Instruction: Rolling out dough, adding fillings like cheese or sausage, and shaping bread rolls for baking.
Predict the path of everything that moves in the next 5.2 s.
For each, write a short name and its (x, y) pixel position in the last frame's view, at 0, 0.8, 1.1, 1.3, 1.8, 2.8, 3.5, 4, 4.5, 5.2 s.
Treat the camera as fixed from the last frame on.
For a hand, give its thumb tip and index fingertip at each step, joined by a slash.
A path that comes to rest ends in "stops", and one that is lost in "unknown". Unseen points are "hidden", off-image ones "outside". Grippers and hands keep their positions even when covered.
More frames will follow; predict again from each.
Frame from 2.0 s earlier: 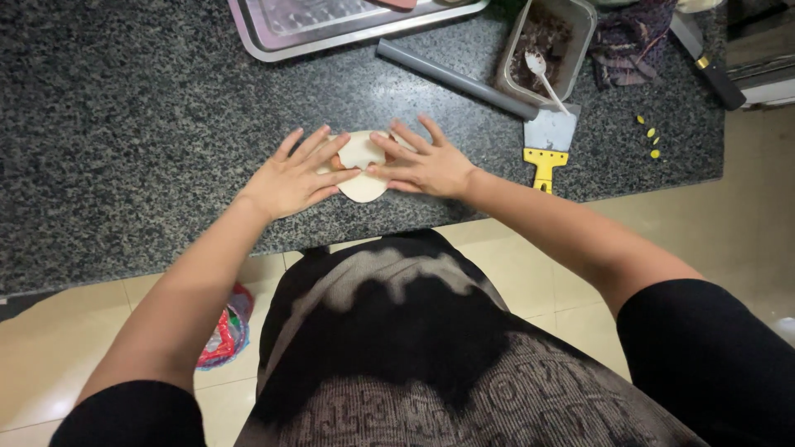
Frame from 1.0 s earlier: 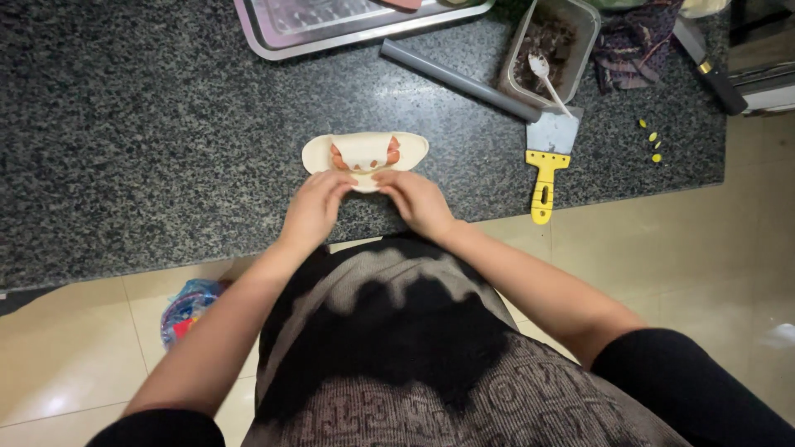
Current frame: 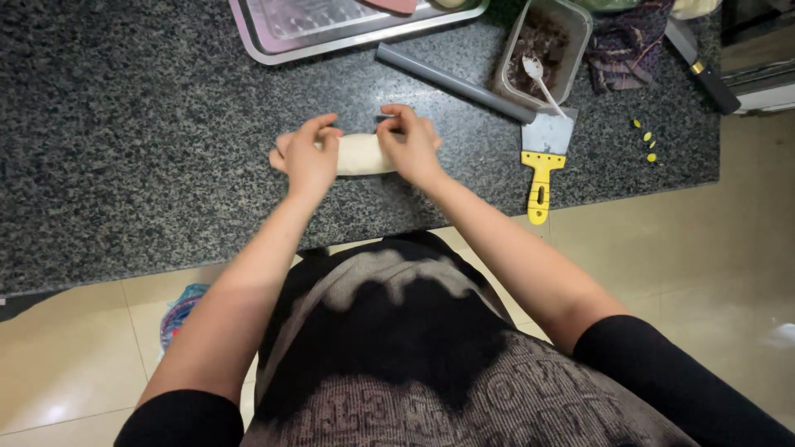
sausage-filled dough roll: (361, 154) (364, 157) (359, 155) (364, 157) (368, 152) (363, 143) (347, 144) (356, 147) stops
left hand: (334, 136)/(335, 124) (375, 190)/(357, 120) (363, 189)/(338, 118) (368, 186)/(347, 128) (379, 195)/(362, 138) (353, 190)/(340, 168) (341, 191)/(310, 168) (346, 194)/(328, 172) (342, 186)/(342, 167) (327, 167)/(340, 153)
right hand: (381, 130)/(383, 116) (386, 181)/(380, 128) (375, 175)/(370, 134) (376, 170)/(373, 125) (378, 181)/(375, 131) (353, 93)/(344, 100) (327, 161)/(319, 97) (341, 113)/(330, 69) (343, 86)/(338, 102) (332, 114)/(330, 133)

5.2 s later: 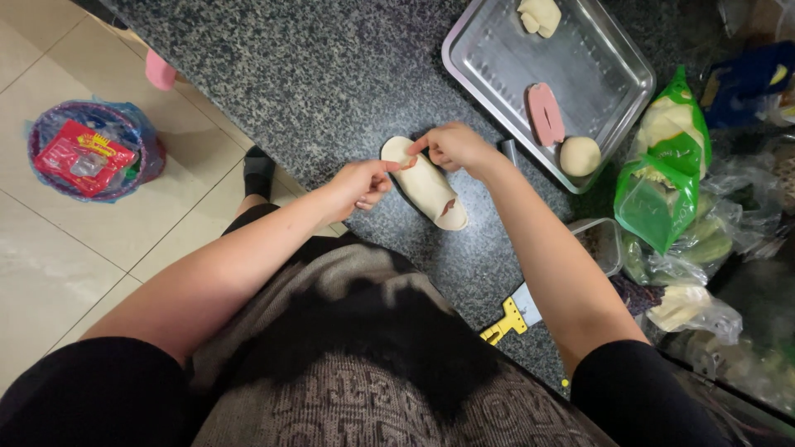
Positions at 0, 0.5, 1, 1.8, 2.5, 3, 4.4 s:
left hand: (385, 169)/(401, 170) (378, 171)/(393, 170) (390, 165)/(391, 178) (378, 185)/(404, 163) (382, 154)/(377, 135) (394, 164)/(383, 143) (380, 142)/(383, 139)
right hand: (428, 144)/(411, 152) (432, 149)/(414, 150) (421, 146)/(409, 149) (423, 145)/(406, 149) (418, 127)/(408, 120) (414, 153)/(409, 136) (406, 136)/(411, 131)

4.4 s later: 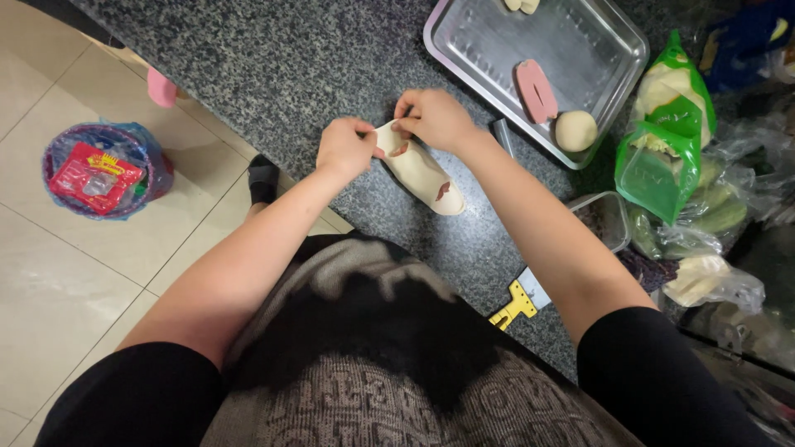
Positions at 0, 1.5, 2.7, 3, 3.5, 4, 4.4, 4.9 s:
sausage-filled dough roll: (419, 171) (432, 182) (448, 189) (446, 193) (439, 181) (436, 179) (434, 175) (424, 171)
left hand: (370, 135)/(374, 132) (442, 197)/(466, 165) (444, 198)/(463, 174) (453, 177)/(464, 169) (452, 155)/(453, 175) (451, 156)/(447, 176) (475, 167)/(482, 178) (457, 186)/(460, 185)
right hand: (395, 127)/(400, 122) (472, 187)/(466, 174) (443, 212)/(441, 227) (441, 210)/(442, 226) (440, 207)/(440, 222) (438, 201)/(442, 219) (459, 208)/(459, 218) (457, 200)/(452, 207)

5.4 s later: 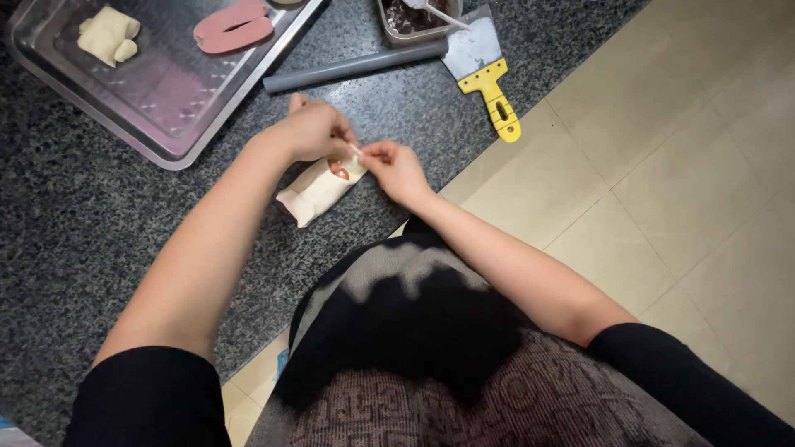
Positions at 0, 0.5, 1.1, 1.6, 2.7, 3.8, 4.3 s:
sausage-filled dough roll: (322, 187) (321, 186) (315, 182) (321, 187) (347, 222) (283, 86) outside
left hand: (351, 164)/(353, 148) (346, 152)/(346, 145) (305, 195)/(313, 175) (321, 225)/(327, 179) (347, 246)/(330, 210) (197, 167)/(162, 197) (192, 141)/(135, 193)
right hand: (361, 158)/(364, 150) (365, 159)/(368, 158) (327, 198)/(331, 194) (349, 194)/(343, 184) (367, 162)/(358, 159) (275, 83)/(268, 86) outside

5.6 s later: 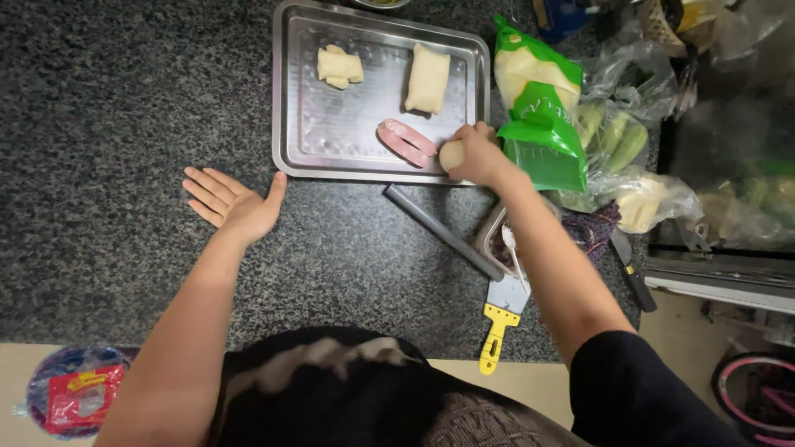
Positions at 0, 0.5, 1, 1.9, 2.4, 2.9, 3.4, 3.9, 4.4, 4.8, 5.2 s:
round piece of plain dough: (455, 156) (339, 270) (331, 297) (356, 286) (344, 294) (330, 304) (362, 300) (360, 298) (338, 292) (364, 297) (345, 289)
gray rolling pin: (443, 232) (443, 232) (443, 242) (446, 273) (443, 272) (447, 284) (443, 271) (452, 269) (451, 275) (438, 277) (433, 268)
left hand: (284, 174)/(205, 171) (281, 179)/(201, 176) (368, 312)/(363, 286) (382, 282)/(353, 265) (388, 299)/(377, 256) (399, 323)/(404, 266) (381, 300)/(381, 247) (382, 309)/(383, 259) (412, 317)/(410, 264) (387, 291)/(387, 247) (392, 303)/(397, 258)
right hand: (453, 177)/(453, 141) (348, 283)/(340, 248) (416, 269)/(431, 241) (456, 308)/(464, 287) (454, 314)/(464, 295) (457, 325)/(468, 306) (451, 319)/(462, 297) (449, 322)/(463, 298) (450, 329)/(464, 302) (442, 330)/(453, 303) (434, 325)/(446, 296)

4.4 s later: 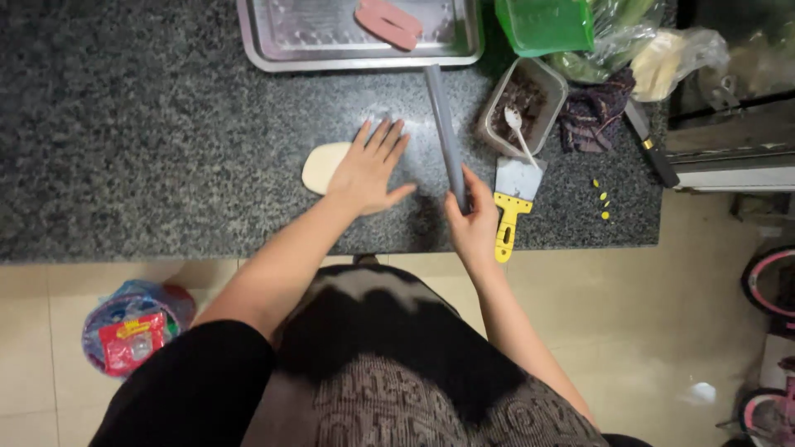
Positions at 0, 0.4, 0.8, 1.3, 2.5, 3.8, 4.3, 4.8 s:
round piece of plain dough: (332, 169) (359, 172) (339, 168) (353, 167) stops
gray rolling pin: (448, 147) (433, 150) (424, 141) (354, 163) (362, 136) (358, 124) stops
left hand: (410, 190)/(404, 135) (382, 163)/(378, 116) (389, 178)/(390, 130) (275, 152)/(239, 111) (309, 134)/(273, 75) (297, 107)/(247, 50) (295, 103)/(247, 49) (293, 96)/(246, 43)
right hand: (449, 195)/(463, 168) (441, 195)/(451, 168) (432, 190)/(444, 159) (404, 176)/(394, 150) (396, 123)/(406, 81) (376, 98)/(418, 50) (376, 94)/(418, 49) (380, 90)/(415, 51)

